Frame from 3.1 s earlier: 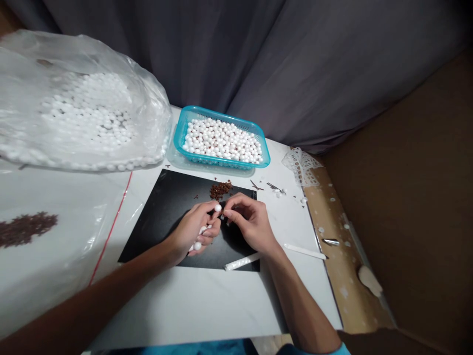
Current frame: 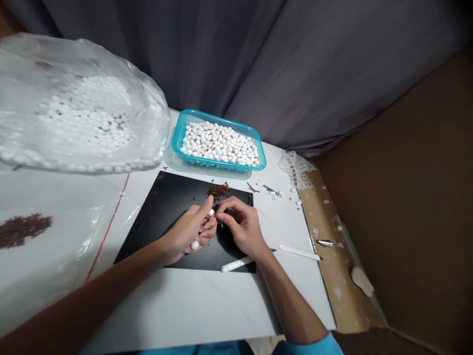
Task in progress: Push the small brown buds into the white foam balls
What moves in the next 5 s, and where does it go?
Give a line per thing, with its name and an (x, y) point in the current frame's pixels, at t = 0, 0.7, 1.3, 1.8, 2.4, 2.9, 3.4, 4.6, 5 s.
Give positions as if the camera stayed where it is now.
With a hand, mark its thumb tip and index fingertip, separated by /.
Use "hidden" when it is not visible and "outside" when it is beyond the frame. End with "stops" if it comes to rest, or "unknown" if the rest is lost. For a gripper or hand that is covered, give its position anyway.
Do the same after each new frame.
white foam ball: (195, 245) (211, 269) (211, 269) (211, 269) hidden hidden hidden hidden hidden
white foam ball: (211, 212) (212, 216) (212, 220) (210, 211) (218, 219) hidden hidden (225, 233) (225, 235)
handful of white foam balls: (200, 233) (194, 243) (188, 245) (190, 238) (197, 243) (194, 242) hidden hidden (208, 238)
left hand: (216, 197)/(206, 226) (220, 199)/(206, 227) (220, 204)/(201, 229) (220, 202)/(203, 223) (228, 215)/(209, 228) (223, 217)/(219, 225) unknown
right hand: (219, 212)/(218, 215) (216, 219)/(218, 219) (215, 222)/(216, 221) (336, 296)/(336, 286) (253, 353)/outside unknown

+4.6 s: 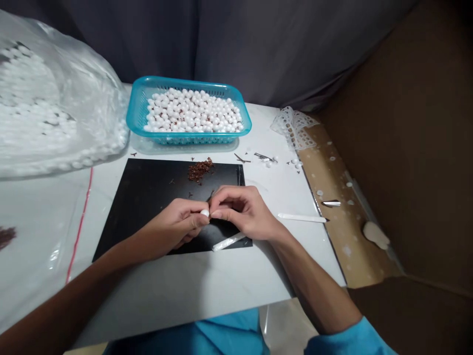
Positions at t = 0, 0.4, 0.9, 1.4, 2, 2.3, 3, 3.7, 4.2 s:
white foam ball: (205, 213) (205, 215) (203, 216) (202, 213) (205, 219) (206, 223) (210, 228) (207, 226) (210, 229)
handful of white foam balls: hidden (184, 222) (181, 222) (184, 221) (184, 225) (183, 227) (184, 228) (184, 229) (185, 232)
left hand: (210, 214)/(195, 228) (211, 219)/(197, 230) (209, 220)/(194, 232) (211, 218)/(197, 226) (214, 226)/(202, 237) (213, 229)/(198, 241) (212, 227)/(210, 245) (210, 228)/(209, 243) (214, 229)/(209, 248)
right hand: (209, 214)/(211, 214) (208, 215)/(210, 215) (207, 213)/(210, 216) (208, 211)/(209, 208) (210, 222)/(212, 215) (210, 222)/(213, 220) (210, 226)/(212, 225) (208, 226)/(209, 224) (210, 229)/(214, 224)

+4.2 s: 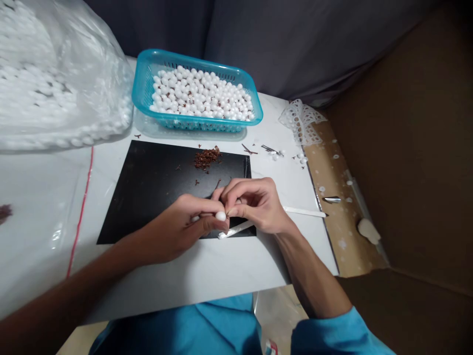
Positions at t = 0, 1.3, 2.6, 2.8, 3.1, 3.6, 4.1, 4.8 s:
white foam ball: (221, 216) (215, 208) (217, 202) (220, 198) (255, 161) hidden hidden hidden
handful of white foam balls: (196, 218) hidden (197, 211) (195, 211) (172, 215) (164, 200) (160, 200) (167, 197)
left hand: (226, 217)/(219, 235) (218, 210)/(215, 223) (224, 205)/(213, 220) (226, 204)/(218, 218) (195, 194)/(207, 189) (183, 181)/(192, 168) (173, 189)/(174, 178) (187, 169)/(188, 176)
right hand: (226, 216)/(228, 212) (217, 206)/(220, 206) (219, 201)/(221, 199) (222, 198)/(225, 195) (254, 158)/(255, 162) (249, 75)/(252, 74) (223, 157)/(219, 157) (211, 169)/(206, 175)

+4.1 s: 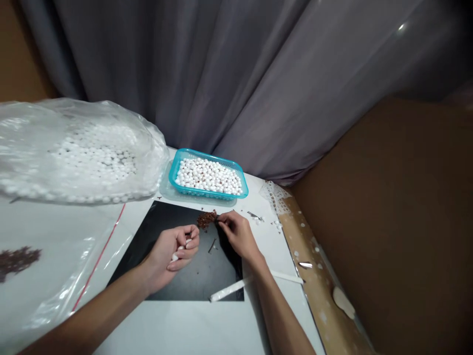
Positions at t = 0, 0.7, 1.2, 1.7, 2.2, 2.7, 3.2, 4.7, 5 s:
white foam ball: (188, 242) (191, 235) (185, 224) (199, 230) (206, 236) (209, 237) (209, 238) hidden (202, 229)
handful of white foam balls: (177, 253) (181, 251) (173, 255) (184, 258) (189, 259) (196, 254) hidden hidden hidden
left hand: (189, 245)/(189, 235) (199, 229)/(198, 234) (192, 218)/(187, 228) (205, 220)/(196, 242) (210, 226)/(202, 247) (213, 229)/(203, 250) (212, 231)/(202, 251) (205, 231)/(196, 251) (202, 226)/(196, 244)
right hand: (222, 221)/(219, 220) (212, 229)/(208, 234) (197, 251)/(198, 251) (211, 238)/(209, 241) (213, 239)/(213, 239) (213, 242)/(214, 241) (211, 241)/(212, 240) (205, 236)/(204, 239) (206, 230)/(205, 233)

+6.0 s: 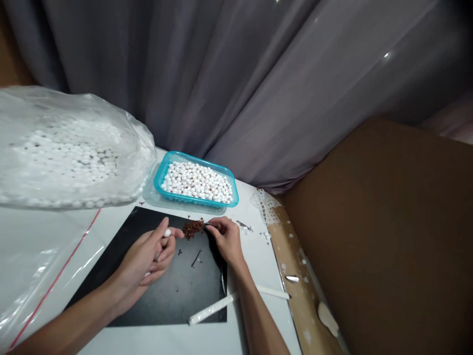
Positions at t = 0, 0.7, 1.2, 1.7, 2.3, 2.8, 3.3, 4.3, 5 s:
white foam ball: (167, 233) (175, 237) (180, 242) hidden hidden (184, 246) stops
handful of white foam balls: (149, 273) (150, 283) (152, 289) hidden hidden hidden hidden hidden hidden
left hand: (175, 223)/(174, 237) (182, 227)/(175, 248) (188, 231)/(177, 252) (194, 240)/(182, 256) (194, 241)/(185, 257) (193, 236)/(185, 255) (192, 234)/(180, 261) (190, 236)/(178, 263) (190, 235)/(180, 260)
right hand: (210, 225)/(209, 223) (212, 227)/(210, 228) (215, 228)/(211, 228) (207, 231)/(206, 232) (208, 235)/(205, 237) (206, 236)/(204, 239) (193, 249)/(192, 250) (189, 250)/(190, 253) (186, 246)/(188, 249)

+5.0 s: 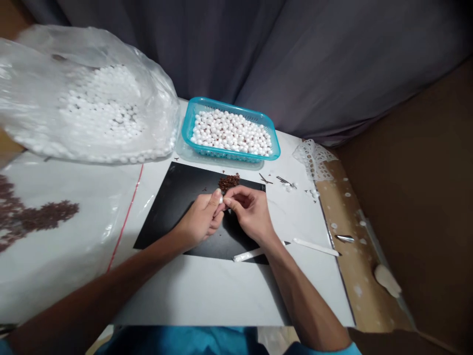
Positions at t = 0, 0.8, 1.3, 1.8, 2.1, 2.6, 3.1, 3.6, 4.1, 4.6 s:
white foam ball: hidden (193, 206) (187, 207) (185, 201) (189, 192) (199, 200) (214, 195) (220, 201) stops
handful of white foam balls: hidden (189, 215) (193, 203) (187, 210) (195, 191) (207, 193) (201, 224) (205, 227) hidden hidden
left hand: (226, 187)/(219, 210) (201, 202)/(200, 181) (195, 203)/(194, 184) (195, 196)/(190, 182) (200, 186)/(199, 181) (212, 194)/(212, 185) (220, 180)/(214, 205) (227, 183)/(217, 212) (226, 185)/(216, 213) (226, 187)/(213, 214)
right hand: (223, 197)/(225, 201) (254, 148)/(252, 159) (239, 189)/(239, 188) (241, 189)/(240, 192) (243, 187)/(241, 191) (244, 188)/(241, 192) (232, 197)/(232, 200) (226, 201)/(226, 204) (226, 206)/(226, 207) (223, 205)/(224, 207)

